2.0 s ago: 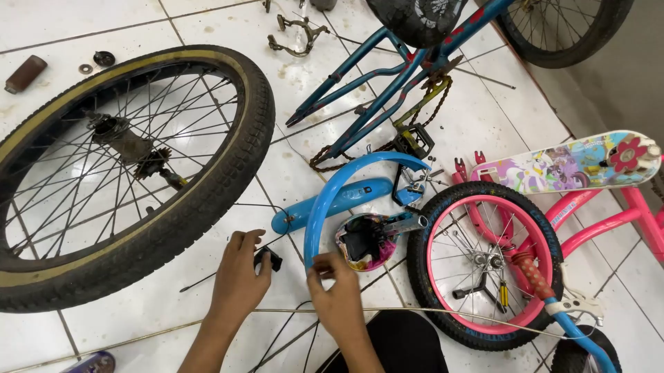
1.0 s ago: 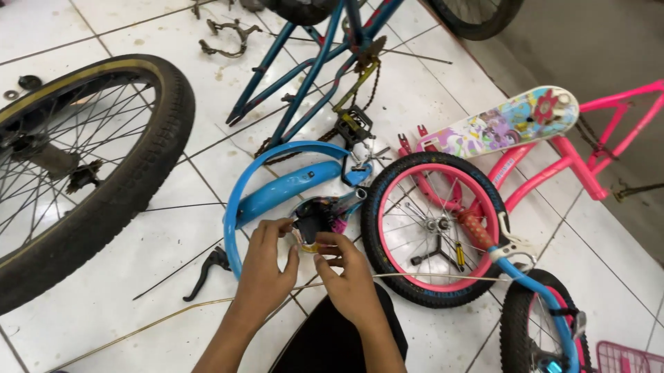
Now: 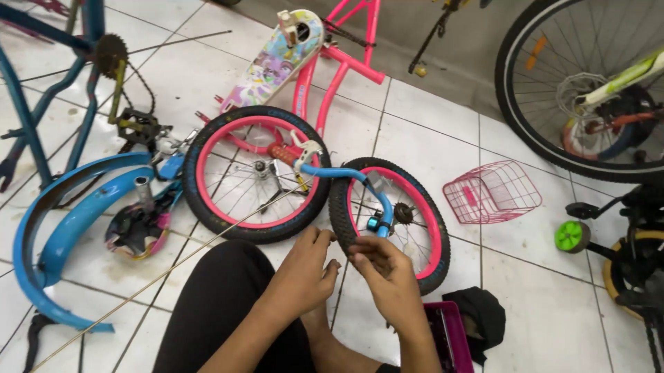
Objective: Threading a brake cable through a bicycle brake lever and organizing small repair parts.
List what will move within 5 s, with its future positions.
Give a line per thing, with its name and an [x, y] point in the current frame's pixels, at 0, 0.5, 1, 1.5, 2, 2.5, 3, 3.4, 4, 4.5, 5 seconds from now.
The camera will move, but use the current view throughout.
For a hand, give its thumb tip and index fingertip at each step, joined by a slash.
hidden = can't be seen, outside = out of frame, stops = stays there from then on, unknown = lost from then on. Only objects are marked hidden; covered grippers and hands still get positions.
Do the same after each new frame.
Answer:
blue handlebar with red grips: [365, 180] [370, 184] [364, 180] [273, 162] [283, 171] [301, 173] [304, 173] [293, 161] [271, 146] [274, 150] [273, 141]
pink-rimmed wheel with sprocket: [390, 225] [390, 225] [390, 225] [390, 225] [386, 222] [398, 188] [403, 165] stops
left hand: [338, 263]/[338, 244] [361, 234]/[331, 221] [348, 221]/[330, 212] [316, 204]/[317, 202] [323, 208]/[325, 207] [338, 210]/[339, 210] [340, 210]/[342, 210] [327, 196]/[329, 195] [290, 185]/[285, 176] [296, 205]/[284, 172] [305, 186]/[305, 173]
right hand: [356, 255]/[355, 242] [376, 274]/[412, 239] [363, 278]/[380, 270] [313, 278]/[333, 263] [347, 273]/[363, 243] [362, 224]/[379, 199] [367, 201]/[367, 197] [312, 268]/[325, 274] [292, 236]/[300, 236] [292, 237]/[314, 214] [309, 217]/[321, 210]

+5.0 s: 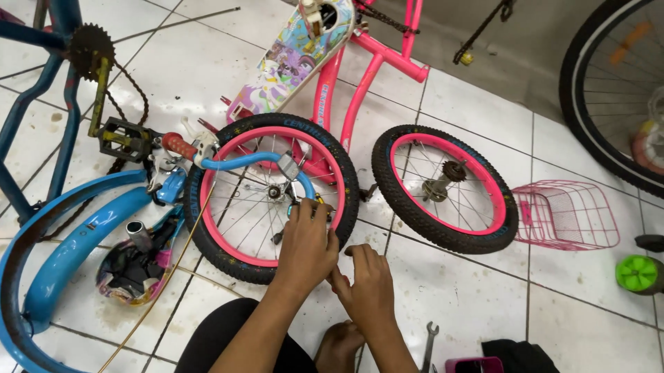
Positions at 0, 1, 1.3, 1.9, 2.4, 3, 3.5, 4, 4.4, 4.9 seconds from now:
magenta plastic parts tub: [474, 366] outside [440, 337] [414, 307] [412, 306] [419, 312] stops
silver combination wrench: hidden hidden [406, 288] [406, 288] [406, 288] [433, 291] [444, 297] [488, 304] [472, 298] [474, 291]
left hand: [328, 231]/[329, 214] [462, 368]/[471, 353] [433, 340]/[440, 320] [407, 329]/[412, 309] [409, 329]/[412, 307] [429, 315]/[430, 292] [443, 323]/[439, 305] [424, 302]/[428, 296] [431, 304]/[435, 297] [438, 309]/[441, 300]
right hand: [333, 267]/[347, 258] [453, 370]/[461, 363] [463, 351]/[461, 316] [449, 329]/[440, 306] [441, 321]/[439, 317] [458, 320]/[450, 314] [448, 314]/[441, 305] [488, 306]/[485, 305] [486, 300]/[488, 312] [472, 301]/[472, 302]

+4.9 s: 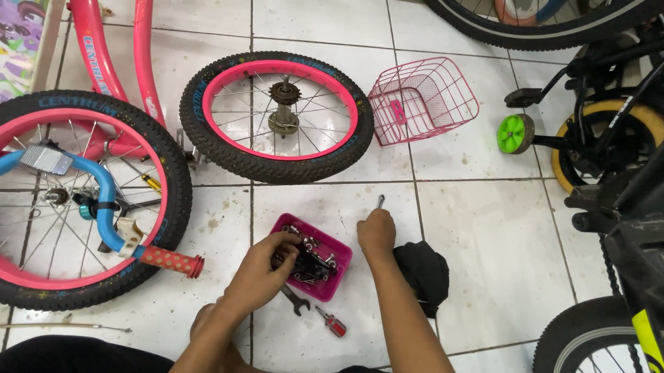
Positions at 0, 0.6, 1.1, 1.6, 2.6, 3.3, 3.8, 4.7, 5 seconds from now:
silver combination wrench: [376, 211] [358, 204] [366, 206] [393, 186] [463, 270] [548, 263] hidden hidden hidden
left hand: [293, 253]/[301, 242] [300, 258]/[307, 247] [300, 257]/[307, 247] [304, 259]/[313, 252] [306, 260]/[315, 250] [302, 258]/[312, 249] [274, 279]/[288, 251] [78, 360]/[91, 315] [62, 305]/[73, 286]
right hand: [367, 223]/[368, 224] [339, 221]/[355, 216] [365, 224]/[365, 217] [393, 206]/[394, 197] [441, 304]/[453, 269] [462, 240]/[463, 234] [291, 263]/[286, 260] [114, 321]/[120, 298] [97, 290]/[128, 251]

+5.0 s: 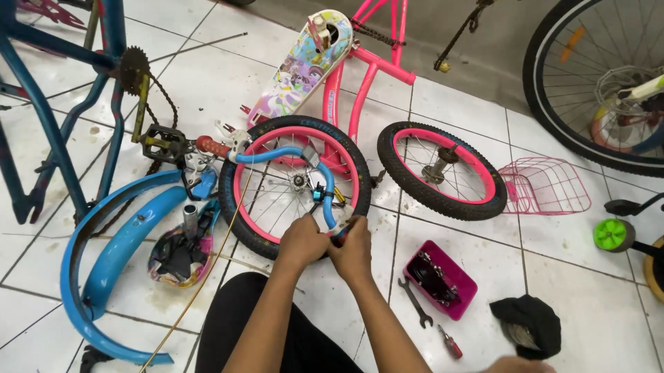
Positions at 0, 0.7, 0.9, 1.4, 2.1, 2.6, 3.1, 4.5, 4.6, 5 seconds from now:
blue handlebar with red grips: [309, 156] [315, 175] [315, 186] [309, 173] [310, 172] [317, 184] [309, 196] [328, 201] stops
left hand: [321, 242]/[318, 234] [333, 200]/[338, 207] [337, 207]/[337, 207] [335, 199]/[343, 197] [339, 211]/[339, 214] [318, 176]/[316, 172] [315, 187]/[321, 192] [334, 194]/[335, 197] [333, 198]/[338, 195] [326, 212]/[333, 198]
right hand: [328, 242]/[350, 223] [332, 256]/[337, 246] [335, 269]/[344, 261] [330, 223]/[331, 231] [327, 236]/[329, 246] [347, 245]/[336, 246] [359, 227]/[348, 234] [336, 205]/[344, 180] [334, 207]/[344, 184] [322, 211]/[339, 188]

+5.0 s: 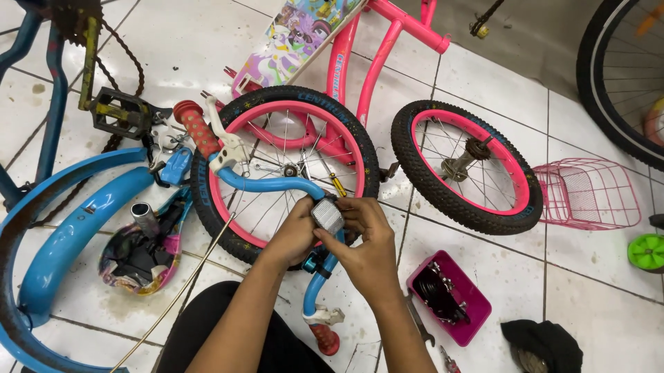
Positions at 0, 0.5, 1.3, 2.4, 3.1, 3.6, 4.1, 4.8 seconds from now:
blue handlebar with red grips: [326, 203] [324, 200] [323, 203] [342, 194] [333, 193] [337, 198] [337, 215] [315, 227]
left hand: [323, 219]/[333, 200] [328, 201]/[328, 192] [335, 197]/[329, 198] [329, 216]/[338, 200] [305, 180]/[342, 180] [322, 187]/[342, 186] [337, 190]/[345, 199] [327, 189]/[329, 206]
right hand: [316, 231]/[339, 201] [335, 219]/[352, 196] [346, 217]/[355, 196] [334, 225]/[353, 208] [310, 230]/[319, 221] [342, 229]/[347, 204] [341, 241]/[337, 236] [319, 246]/[303, 244]

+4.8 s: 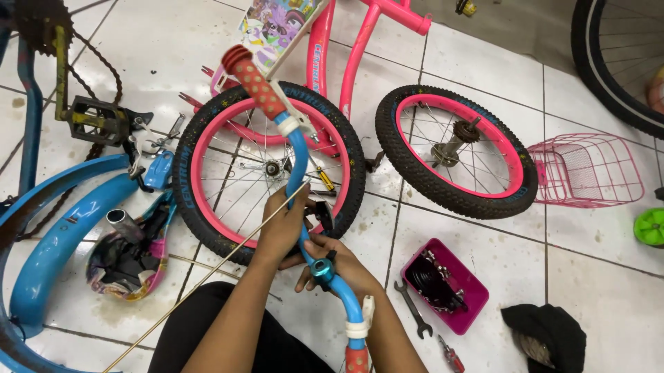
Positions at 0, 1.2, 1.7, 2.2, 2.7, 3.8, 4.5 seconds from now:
blue handlebar with red grips: [298, 223] [219, 200] [213, 201] [220, 198] [223, 198] [258, 214] [292, 226]
small silver wrench: hidden hidden hidden [291, 160] [349, 211] [372, 224] [332, 209]
left hand: [307, 184]/[311, 201] [212, 164]/[235, 180] [203, 161]/[232, 182] [212, 159]/[233, 179] [214, 160]/[235, 181] [269, 167]/[276, 186] [309, 195]/[308, 218]
right hand: [302, 242]/[288, 241] [310, 167]/[303, 168] [305, 171]/[300, 169] [281, 165]/[290, 155] [316, 166]/[314, 166] [375, 235]/[375, 232] [319, 228]/[323, 219]

